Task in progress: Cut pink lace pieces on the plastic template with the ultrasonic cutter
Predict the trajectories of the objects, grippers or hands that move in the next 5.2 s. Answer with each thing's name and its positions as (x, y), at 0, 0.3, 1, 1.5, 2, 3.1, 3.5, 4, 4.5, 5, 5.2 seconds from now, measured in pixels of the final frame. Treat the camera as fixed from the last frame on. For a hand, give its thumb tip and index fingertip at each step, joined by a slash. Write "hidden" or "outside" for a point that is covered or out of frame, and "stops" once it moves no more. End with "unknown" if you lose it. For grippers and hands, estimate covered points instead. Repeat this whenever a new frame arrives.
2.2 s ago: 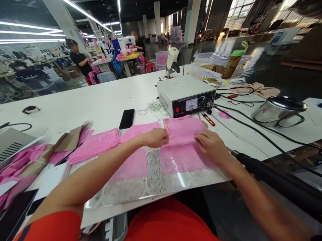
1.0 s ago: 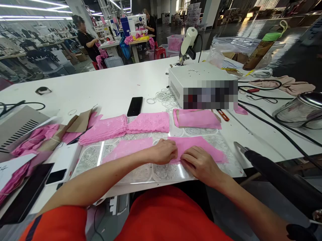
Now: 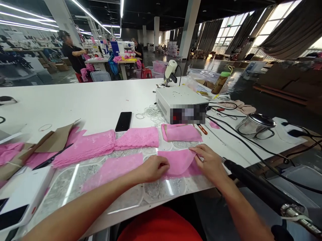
sheer pink fabric piece: (177, 161) (142, 166) (132, 172) (130, 172) (126, 174) (125, 176) (129, 171) (119, 163) stops
sheer pink fabric piece: (194, 169) (194, 169) (194, 169) (194, 169) (194, 169) (194, 169) (194, 169) (183, 162) stops
left hand: (169, 167)/(166, 172) (142, 149)/(147, 166) (118, 174)/(112, 180) (110, 174)/(108, 180) (103, 179)/(100, 185) (91, 191)/(105, 183) (108, 189)/(119, 176) (165, 173)/(176, 165) (186, 173)/(198, 166) stops
right hand: (195, 152)/(187, 149) (143, 162)/(141, 164) (152, 180)/(150, 179) (149, 158)/(147, 160) (141, 170)/(138, 172) (144, 179)/(140, 182) (162, 172)/(157, 174) (219, 175)/(215, 174) (227, 179)/(227, 172) (212, 165)/(207, 163) (217, 167)/(211, 164)

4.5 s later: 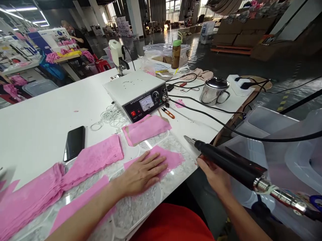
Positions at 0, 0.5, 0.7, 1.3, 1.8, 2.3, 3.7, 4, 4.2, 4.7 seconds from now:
black ultrasonic cutter handpiece: (229, 164) (229, 164) (229, 164) (234, 157) (255, 152) (249, 153) (225, 168) (183, 196) (135, 228) outside
left hand: (159, 179)/(169, 165) (159, 180)/(170, 166) (159, 180)/(169, 167) (162, 177)/(173, 163) (163, 178)/(172, 164) (164, 180)/(172, 164) (132, 190)/(147, 175) (119, 204)/(138, 188) (123, 203)/(139, 191) (124, 204)/(140, 193)
right hand: (199, 164)/(198, 156) (181, 159)/(176, 158) (186, 159)/(180, 158) (207, 152)/(218, 141) (245, 150)/(237, 139) (241, 155)/(230, 147) (246, 159)/(240, 153) unknown

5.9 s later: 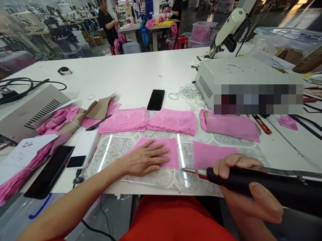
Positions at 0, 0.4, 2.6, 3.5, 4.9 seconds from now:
black ultrasonic cutter handpiece: (269, 186) (264, 183) hidden (147, 156) (165, 128)
left hand: (159, 169)/(170, 161) (160, 171)/(170, 161) (123, 157)/(138, 151) (123, 158)/(139, 151) (117, 168)/(127, 161)
right hand: (254, 183)/(240, 166) (243, 179)/(231, 163) unknown

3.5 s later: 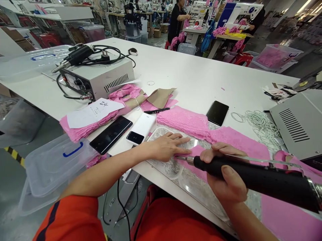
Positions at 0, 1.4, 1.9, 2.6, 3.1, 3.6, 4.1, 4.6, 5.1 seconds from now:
black ultrasonic cutter handpiece: (254, 179) (292, 159) (286, 158) (280, 161) (276, 162) (266, 160) (255, 161) (251, 159) outside
left hand: (173, 152)/(190, 154) (176, 162)/(186, 160) (174, 164)/(185, 161) (171, 165)/(181, 163) (169, 167)/(180, 163) (169, 167)/(179, 163) (169, 168)/(179, 164) (169, 168)/(179, 164) (166, 166)/(181, 163)
right hand: (224, 166)/(223, 153) (253, 144)/(257, 139) (250, 144)/(252, 144) (244, 148)/(247, 145) (239, 149)/(242, 146) (233, 149)/(234, 147) (225, 150)/(225, 145) (221, 150)/(222, 146) (282, 149)/(286, 145)

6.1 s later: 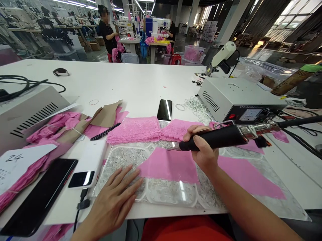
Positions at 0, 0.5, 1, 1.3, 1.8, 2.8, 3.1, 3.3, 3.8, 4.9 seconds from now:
black ultrasonic cutter handpiece: (219, 138) (239, 137) (236, 137) (261, 137) (266, 140) (271, 142) (270, 142) (269, 142) (270, 141) (279, 141)
left hand: (130, 193)/(145, 181) (130, 193)/(143, 180) (131, 193)/(144, 180) (131, 193)/(144, 179) (163, 180)/(175, 174) (197, 176)/(200, 164) (198, 176)/(200, 165) (198, 176)/(201, 165) (197, 176)/(201, 166) (204, 190)/(208, 179)
right hand: (194, 136)/(195, 134) (213, 135)/(214, 133) (211, 135)/(212, 133) (229, 134)/(230, 131) (237, 137)/(237, 134) (241, 138)/(241, 134) (240, 137)/(241, 133) (239, 137)/(239, 134) (240, 137)/(241, 134) (251, 140)/(248, 136)

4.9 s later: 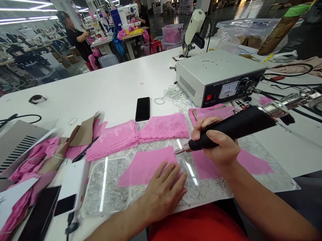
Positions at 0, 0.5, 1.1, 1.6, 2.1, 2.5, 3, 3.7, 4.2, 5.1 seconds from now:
black ultrasonic cutter handpiece: (234, 127) (224, 129) (227, 130) (223, 134) (223, 136) (289, 118) (270, 122) (264, 123) (275, 123) (279, 129)
left hand: (184, 188)/(187, 175) (186, 189)/(188, 176) (187, 193)/(189, 180) (187, 205)/(188, 190) (187, 204)/(188, 190) (195, 193)/(202, 183) (208, 174)/(206, 158) (208, 175)/(206, 158) (207, 181)/(209, 167) (210, 192)/(209, 178)
right hand: (208, 131)/(206, 128) (201, 136)/(199, 132) (201, 136)/(200, 133) (200, 144)/(197, 139) (197, 148)/(195, 144) (246, 126)/(243, 121) (239, 124)/(236, 119) (233, 124)/(232, 120) (242, 127)/(239, 123) (244, 135)/(239, 130)

